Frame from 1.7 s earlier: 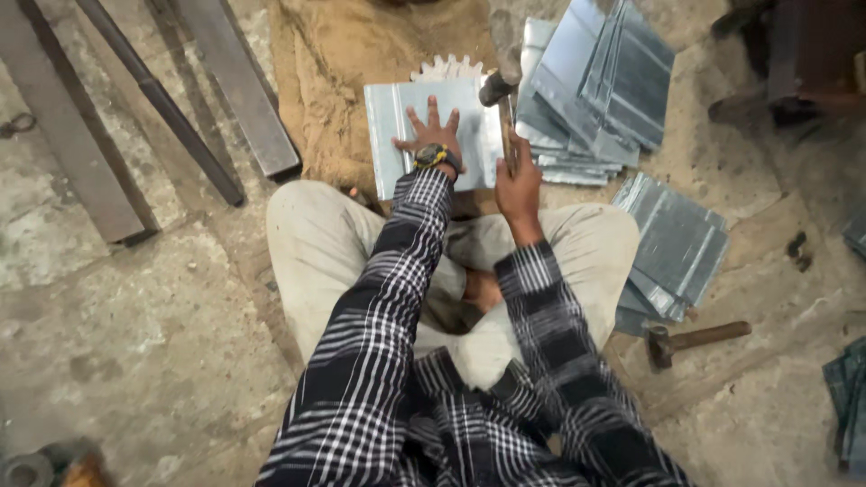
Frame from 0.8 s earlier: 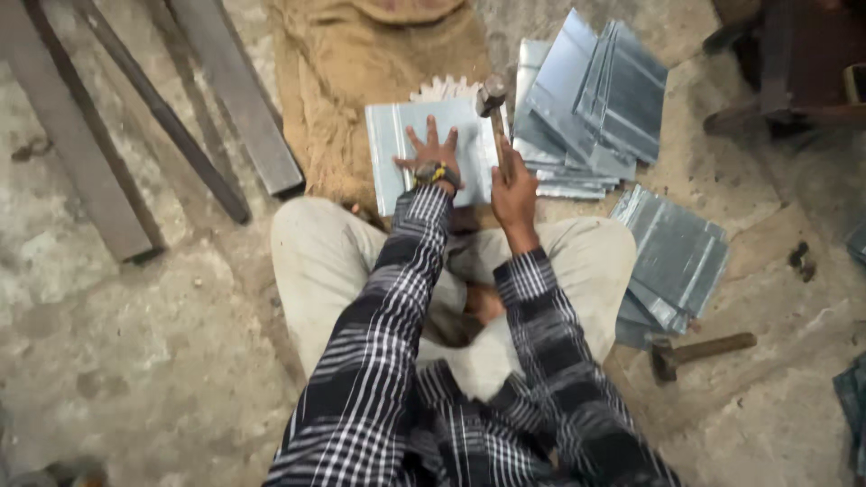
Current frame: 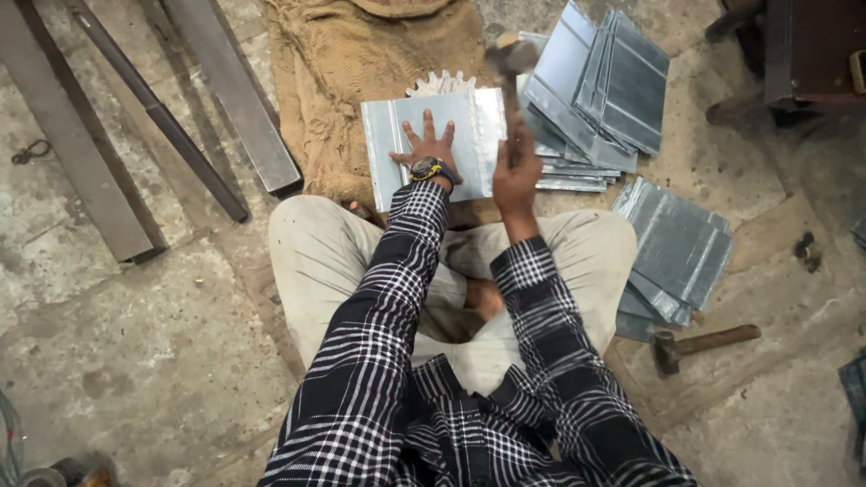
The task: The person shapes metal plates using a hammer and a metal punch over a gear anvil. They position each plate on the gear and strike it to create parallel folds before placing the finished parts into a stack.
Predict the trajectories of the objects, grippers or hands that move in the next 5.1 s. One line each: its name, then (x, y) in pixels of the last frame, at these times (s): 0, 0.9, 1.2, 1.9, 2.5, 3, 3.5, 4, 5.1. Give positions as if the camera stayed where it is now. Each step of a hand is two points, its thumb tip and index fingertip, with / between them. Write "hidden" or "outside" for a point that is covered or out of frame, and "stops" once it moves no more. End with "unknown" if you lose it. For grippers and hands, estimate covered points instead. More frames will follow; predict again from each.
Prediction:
hammer with wooden handle: (511, 103) (493, 126) (553, 115) (504, 129) (524, 108) (517, 117) (506, 125) (503, 123) (531, 104)
left hand: (461, 184)/(451, 122) (463, 177)/(447, 118) (423, 167)/(373, 125) (409, 169)/(361, 129) (401, 177)/(359, 140) stops
right hand: (506, 141)/(521, 115) (493, 158)/(502, 134) (538, 154)/(552, 132) (502, 163)/(510, 142) (511, 154)/(525, 133) (510, 157)/(524, 134) (504, 161)/(518, 136) (501, 152)/(512, 132) (517, 142)/(533, 120)

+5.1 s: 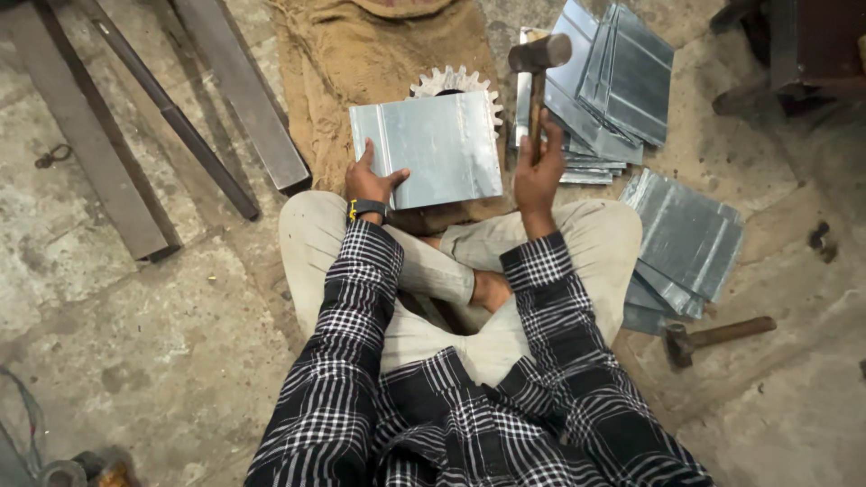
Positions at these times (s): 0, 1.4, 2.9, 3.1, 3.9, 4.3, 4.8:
galvanized metal plate: (426, 150) (416, 98) (414, 95) (417, 101) (396, 113) (381, 100) (392, 33)
hammer with wooden handle: (536, 97) (517, 132) (520, 122) (531, 125) (596, 143) (597, 152) (591, 153)
left hand: (409, 177)/(366, 141) (405, 122)/(354, 90) (403, 120)/(352, 86) (404, 127)/(355, 95) (537, 230)/(497, 174) (388, 144)/(373, 102) (348, 37)/(336, 17)
right hand: (524, 136)/(538, 114) (514, 170)/(524, 150) (519, 162)/(529, 139) (523, 164)/(533, 145) (574, 166)/(595, 149) (575, 172)/(593, 162) (569, 171)/(589, 161)

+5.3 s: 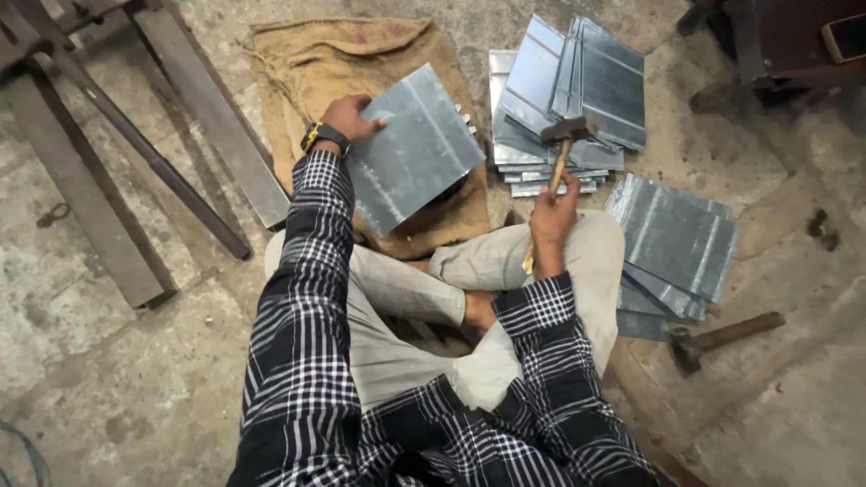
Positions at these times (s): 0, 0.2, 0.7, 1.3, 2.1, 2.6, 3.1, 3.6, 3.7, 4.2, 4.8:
galvanized metal plate: (411, 146) (417, 157) (411, 158) (424, 190) (440, 189) (438, 176) (440, 179) (432, 164) stops
hammer with wooden handle: (560, 160) (543, 161) (491, 153) (488, 154) (731, 78) (635, 76) (618, 88) (719, 65) (724, 32) (513, 134) (647, 54)
left hand: (393, 121)/(376, 97) (377, 125)/(366, 99) (388, 168)/(345, 155) (406, 189)/(364, 173) (408, 193)/(374, 189) (403, 175)/(371, 172) (406, 182)/(376, 184) (400, 168)/(372, 174) (401, 169)/(373, 174) (407, 176)/(379, 180) (403, 176)/(377, 181)
right hand: (545, 181)/(564, 163) (531, 184)/(550, 164) (489, 190)/(504, 159) (481, 173)/(484, 201) (664, 110)/(663, 76) (620, 141)/(610, 145) (573, 114)/(557, 118) (690, 104)/(651, 100) (814, 54)/(745, 41) (507, 155)/(506, 183) (608, 83)/(594, 66)

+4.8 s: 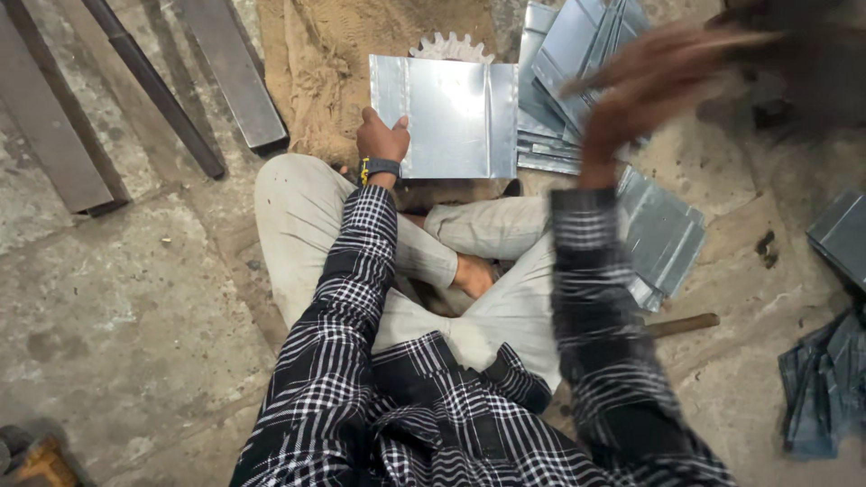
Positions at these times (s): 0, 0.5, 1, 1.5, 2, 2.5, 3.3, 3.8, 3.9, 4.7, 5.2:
galvanized metal plate: (444, 118) (445, 114) (435, 112) (436, 112) (440, 107) (437, 103) (435, 97) (436, 88) (436, 88) (433, 82) (434, 76)
hammer with wooden handle: (724, 51) (818, 88) (513, 106) (836, 65) (539, 93) (689, 120) (679, 122) (815, 101) (811, 107) (821, 116) (599, 79)
left hand: (405, 118)/(375, 118) (405, 113)/(374, 110) (401, 108)/(368, 106) (396, 107)/(364, 104) (399, 100)/(366, 100) (398, 101)/(367, 103) (396, 96)/(364, 97) (397, 83)/(365, 85) (396, 84)/(364, 84) (393, 77)/(360, 79) (392, 70)/(355, 62)
right hand: (676, 72)/(661, 49) (839, 74)/(786, 73) (507, 114)/(508, 126) (793, 90)/(757, 68) (527, 113)/(524, 131) (623, 113)/(621, 101) (627, 117)/(609, 107) (750, 114)/(722, 104) (827, 132)/(778, 100) (814, 154)/(779, 110) (566, 125)/(551, 143)

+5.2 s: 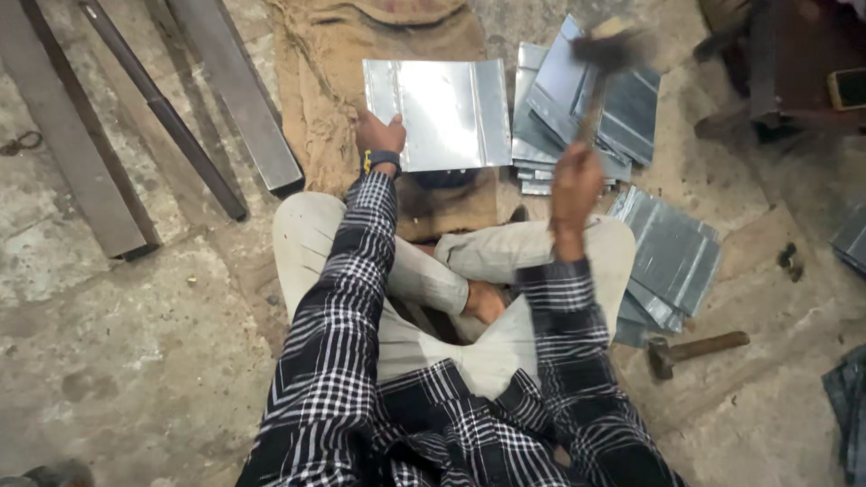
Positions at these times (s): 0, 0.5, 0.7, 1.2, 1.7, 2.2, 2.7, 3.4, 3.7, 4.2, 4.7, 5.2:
galvanized metal plate: (437, 115) (434, 113) (430, 108) (430, 107) (428, 99) (434, 95) (437, 94) (439, 94) (442, 90) (440, 88) (439, 83) (440, 80)
hammer with wooden handle: (593, 106) (550, 140) (544, 117) (756, 116) (678, 76) (530, 113) (658, 104) (624, 139) (524, 128) (603, 138) (710, 136) (546, 129)
left hand: (398, 113)/(363, 108) (398, 116)/(365, 113) (393, 105)/(353, 100) (391, 107)/(362, 111) (392, 97)/(362, 103) (396, 97)/(364, 100) (400, 92)/(368, 96) (401, 91)/(370, 94) (404, 86)/(374, 89) stops
right hand: (565, 150)/(552, 168) (537, 139)/(550, 116) (522, 155)/(517, 174) (676, 125)/(697, 102) (671, 117)/(650, 115) (521, 147)/(519, 156) (582, 127)/(577, 117) (573, 163)/(563, 152) (522, 175)/(519, 186) (567, 162)/(565, 153) (647, 176)/(622, 170) (545, 189)/(535, 203)

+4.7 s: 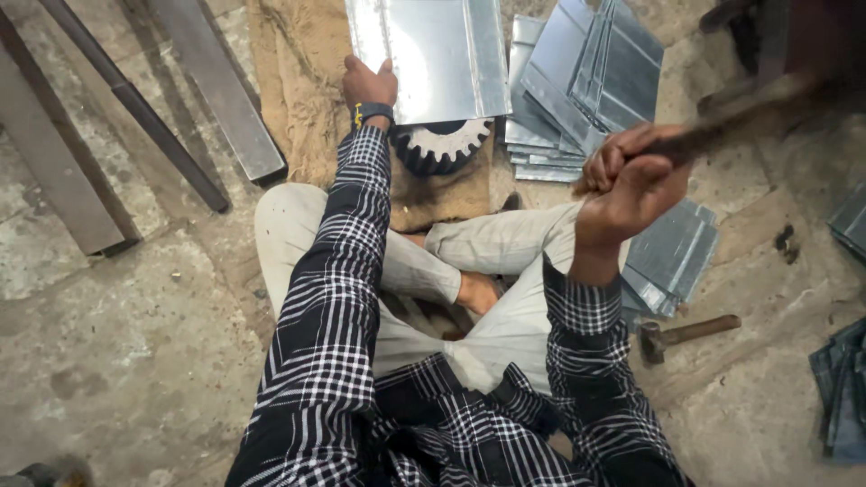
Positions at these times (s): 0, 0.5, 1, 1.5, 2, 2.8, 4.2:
galvanized metal plate: (429, 57) (430, 54) (427, 55) (428, 60) (427, 71) (438, 86) (445, 121)
hammer with wooden handle: (717, 124) (542, 110) (501, 136) (511, 134) (505, 125) (517, 122) (564, 100)
left hand: (389, 58)/(357, 64) (390, 56)/(357, 63) (390, 54)/(357, 60) (391, 55)/(355, 60) (393, 70)/(357, 73) (402, 79)/(367, 81) (407, 122)/(374, 122)
right hand: (649, 166)/(622, 158) (540, 173)/(530, 188) (509, 174)/(507, 183) (514, 171)/(510, 183) (510, 167)/(511, 174) (508, 149)/(526, 114) (543, 143)/(565, 117)

